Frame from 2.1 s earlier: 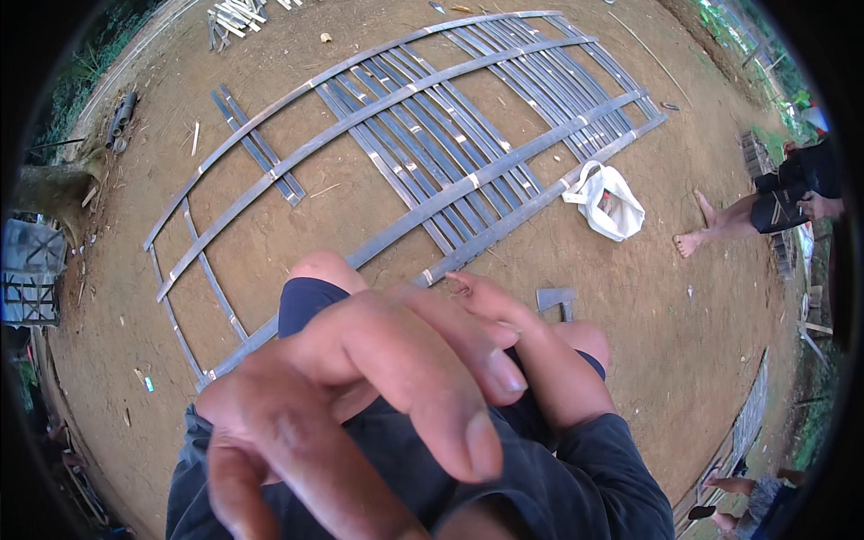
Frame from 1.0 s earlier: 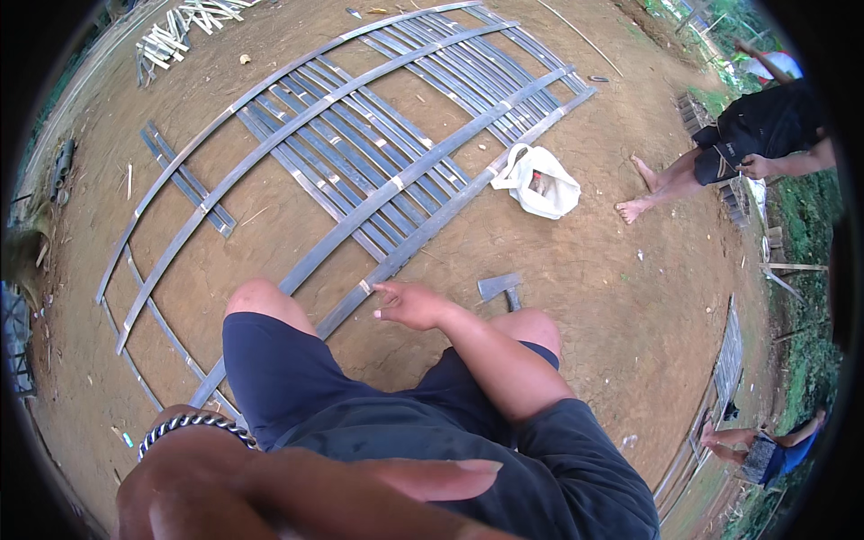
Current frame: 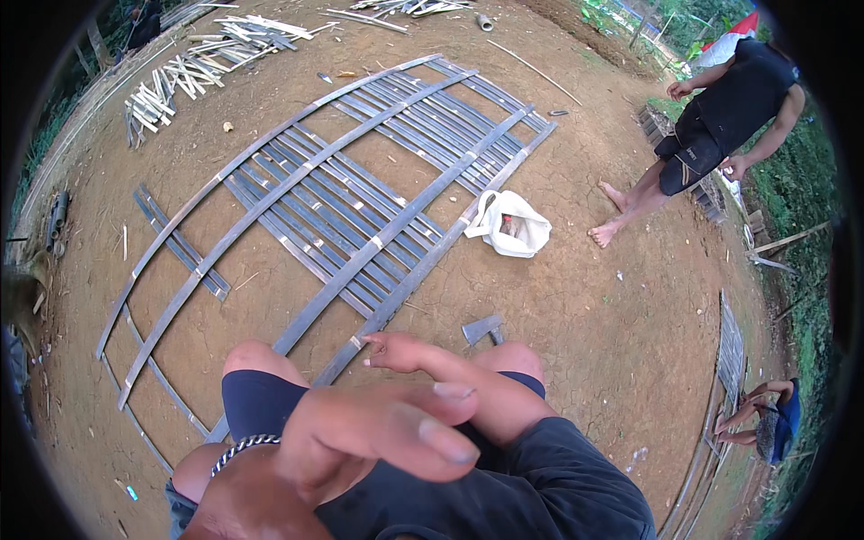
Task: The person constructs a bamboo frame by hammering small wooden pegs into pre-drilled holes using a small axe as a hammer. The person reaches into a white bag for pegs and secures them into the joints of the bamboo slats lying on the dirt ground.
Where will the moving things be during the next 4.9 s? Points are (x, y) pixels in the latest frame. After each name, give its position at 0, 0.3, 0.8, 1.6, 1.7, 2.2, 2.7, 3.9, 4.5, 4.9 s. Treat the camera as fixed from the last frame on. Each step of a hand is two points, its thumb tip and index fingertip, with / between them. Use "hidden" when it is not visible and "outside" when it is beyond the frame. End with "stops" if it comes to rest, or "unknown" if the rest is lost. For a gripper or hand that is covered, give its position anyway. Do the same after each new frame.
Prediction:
left hand: (344, 521)/(472, 519) outside/(482, 539) (260, 423)/(232, 389) (371, 404)/(365, 368) (460, 404)/(461, 371) (467, 398)/(471, 427) (334, 437)/(373, 473) (383, 417)/(378, 375) (402, 488)/(374, 430) (391, 495)/(363, 439)
right hand: (363, 365)/(362, 336) (367, 362)/(364, 333) (365, 364)/(362, 334) (373, 364)/(371, 339) (373, 370)/(369, 345) (363, 340)/(356, 322) (269, 305)/(272, 301) (339, 366)/(325, 346) (369, 370)/(363, 349) (371, 366)/(369, 345)

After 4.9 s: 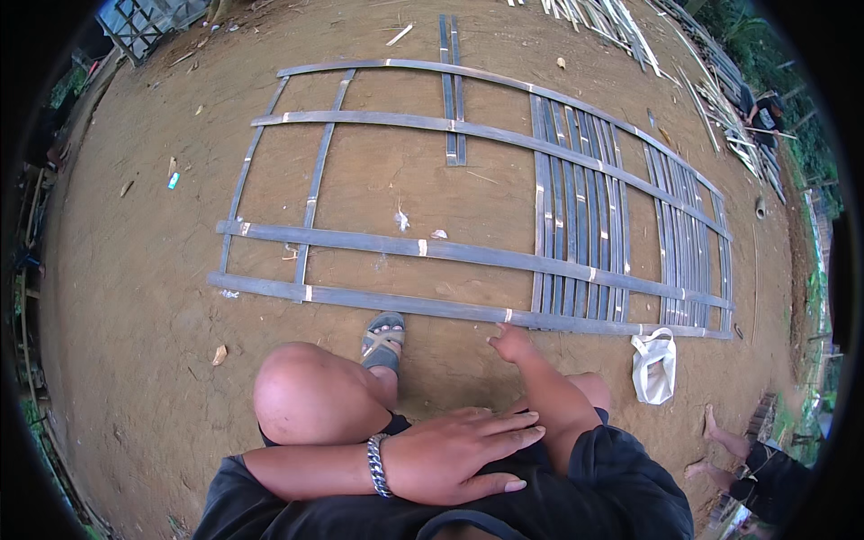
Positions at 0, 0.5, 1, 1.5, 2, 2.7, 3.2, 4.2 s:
left hand: (513, 488)/(544, 428) (516, 481)/(545, 431) (441, 472)/(461, 403) (287, 380)/(275, 356) (342, 404)/(332, 364) (326, 374)/(326, 375) (258, 328)/(265, 330) (373, 383)/(366, 380)
right hand: (488, 342)/(501, 325) (479, 363)/(489, 345) (482, 361)/(491, 344) (494, 359)/(504, 343) (492, 358)/(502, 343) (492, 357)/(502, 343) (487, 358)/(499, 343) (488, 349)/(498, 334)

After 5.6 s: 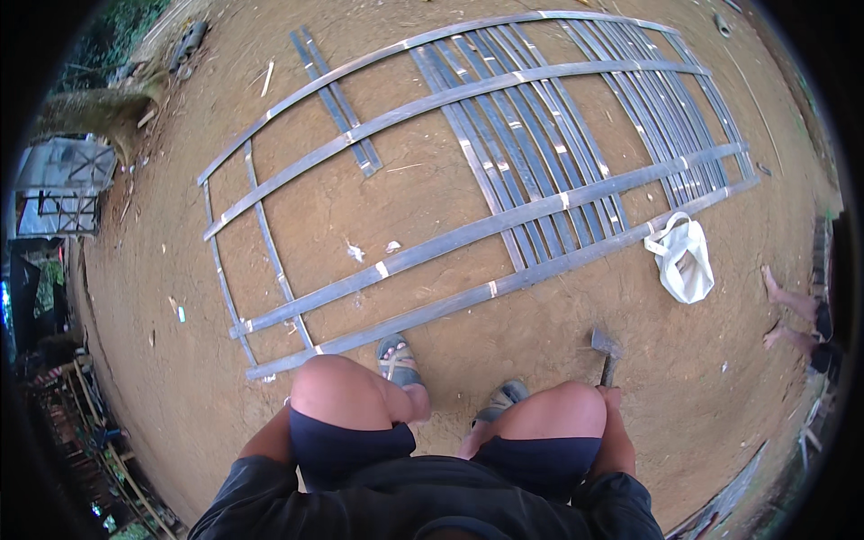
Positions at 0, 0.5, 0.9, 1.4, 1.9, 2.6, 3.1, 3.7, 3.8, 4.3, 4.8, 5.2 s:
small axe: (609, 358) (575, 399) (547, 394) (580, 426) (596, 434) (567, 439) (533, 245) (484, 151) (489, 178) (488, 192) (497, 192) (515, 251)
pair of loose dark bamboo slats: (335, 100) (335, 100) (335, 100) (335, 100) (335, 100) (335, 100) (335, 100) (335, 100) (335, 100) (323, 95) (312, 86) (325, 69)
left hand: (364, 417)/(363, 414) (310, 467)/(310, 467) (318, 478)/(321, 479) (290, 437)/(288, 438) (373, 352)/(364, 350) (299, 213)/(290, 224) (316, 122)/(311, 135) (329, 104)/(322, 113) (336, 103)/(324, 111) (345, 128)/(319, 120) (331, 136)/(312, 121) (339, 144)/(315, 137)
right hand: (594, 390)/(603, 390) (571, 428)/(582, 430) (549, 419)/(559, 429) (560, 450)/(566, 467) (569, 463)/(575, 481) (544, 466)/(549, 478) (523, 297)/(540, 312) (493, 205)/(512, 214) (499, 231)/(520, 242) (492, 238)/(511, 256) (498, 235)/(514, 254) (497, 276)/(504, 301)

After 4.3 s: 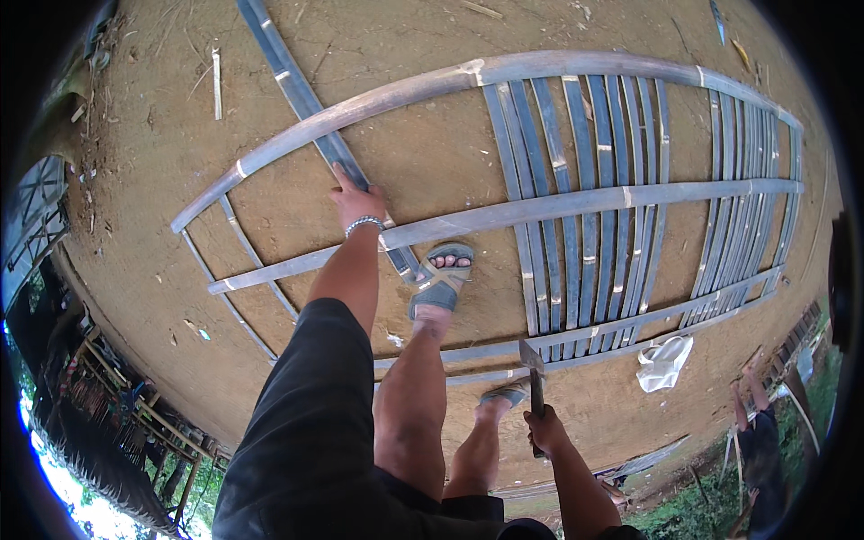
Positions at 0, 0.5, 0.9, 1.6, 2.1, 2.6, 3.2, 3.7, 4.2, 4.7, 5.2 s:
small axe: (536, 379) (543, 378) (547, 407) (610, 445) (546, 459) (577, 453) (629, 458) (679, 409) (720, 280) (756, 243) (597, 105)
white cloth bag: (663, 363) (663, 363) (663, 363) (663, 363) (661, 362) (671, 395) (374, 349) hidden hidden outside outside
pair of loose dark bamboo slats: (331, 146) (308, 148) (282, 108) stops
left hand: (372, 188)/(330, 169) (350, 186)/(317, 159) (367, 212)/(327, 191) (614, 324)/(612, 297) (657, 342)/(656, 331) (673, 387)/(669, 379) (307, 381)/(316, 360) unknown
right hand: (525, 413)/(533, 414) (529, 409)/(536, 410) (519, 420)/(519, 423) (557, 429)/(552, 428) (500, 449)/(493, 453) (528, 449)/(525, 450) (594, 459)/(597, 462) (588, 393)/(596, 394) (484, 303)/(491, 326) (433, 198)/(413, 252) (374, 102)/(361, 143)

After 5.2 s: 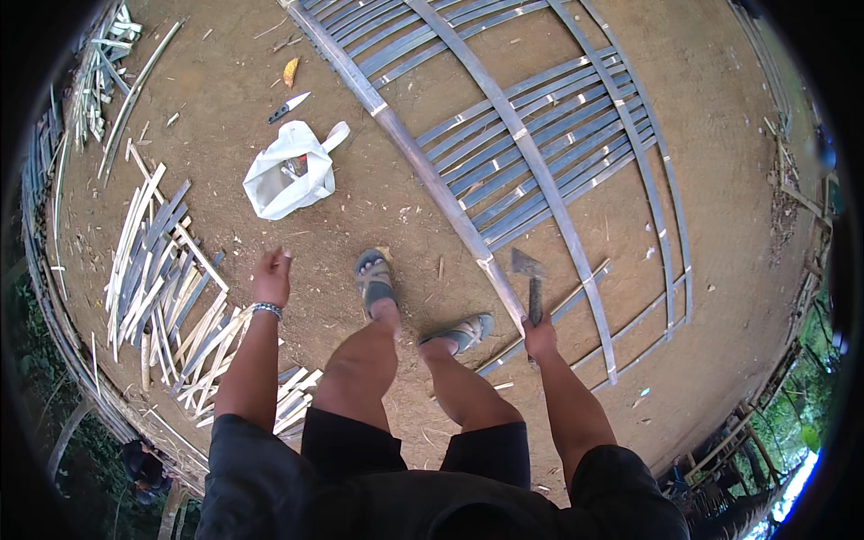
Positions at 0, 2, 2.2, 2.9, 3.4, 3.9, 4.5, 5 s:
small axe: (535, 285) hidden (545, 252) stops
right hand: (524, 318)/(541, 315) (440, 162)/(438, 147) (439, 162)/(438, 146) (424, 182)/(435, 159) (423, 183)/(432, 161) (442, 187)/(453, 164) (437, 190)/(447, 170) (439, 194)/(449, 173)

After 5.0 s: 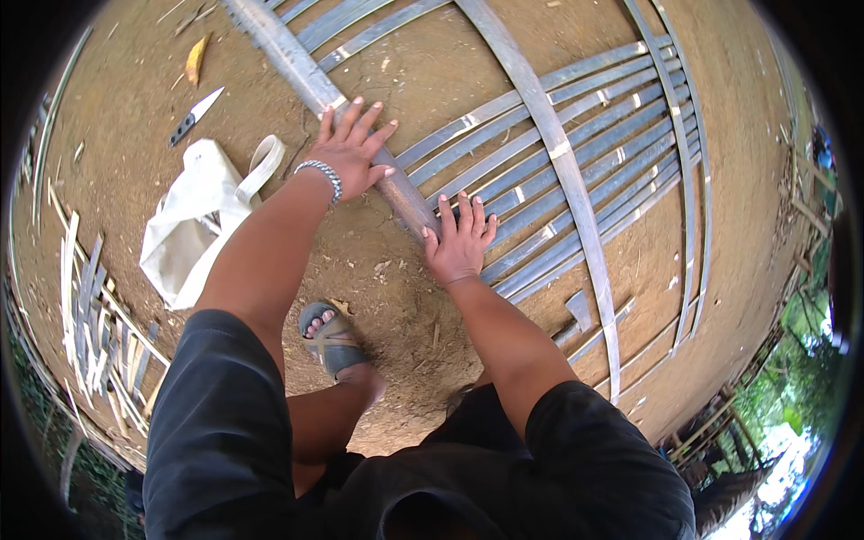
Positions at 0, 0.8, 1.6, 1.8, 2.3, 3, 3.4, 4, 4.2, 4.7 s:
small axe: (575, 323) (575, 323) (575, 323) (575, 323) (575, 324) (574, 282) (369, 293) (328, 383) stops
white cloth bag: (197, 223) (197, 223) (197, 223) (197, 223) (197, 223) (197, 223) (262, 233) (276, 239) stops
left hand: (386, 168)/(393, 121) (378, 212)/(371, 177) (404, 317)/(391, 304) (383, 299)/(375, 291) (390, 307)/(378, 313) (249, 256)/(224, 241) (296, 300)/(304, 281) (222, 285)/(197, 272) (211, 288)/(190, 272) (202, 281)/(197, 271)
right hand: (428, 231)/(442, 198) (429, 222)/(445, 190) (510, 240)/(530, 210) (578, 287)/(600, 280) (543, 322)/(565, 325) (571, 285)/(579, 257) (424, 274)/(405, 243) (275, 305)/(260, 301) (300, 245)/(288, 230) (298, 245)/(295, 236)

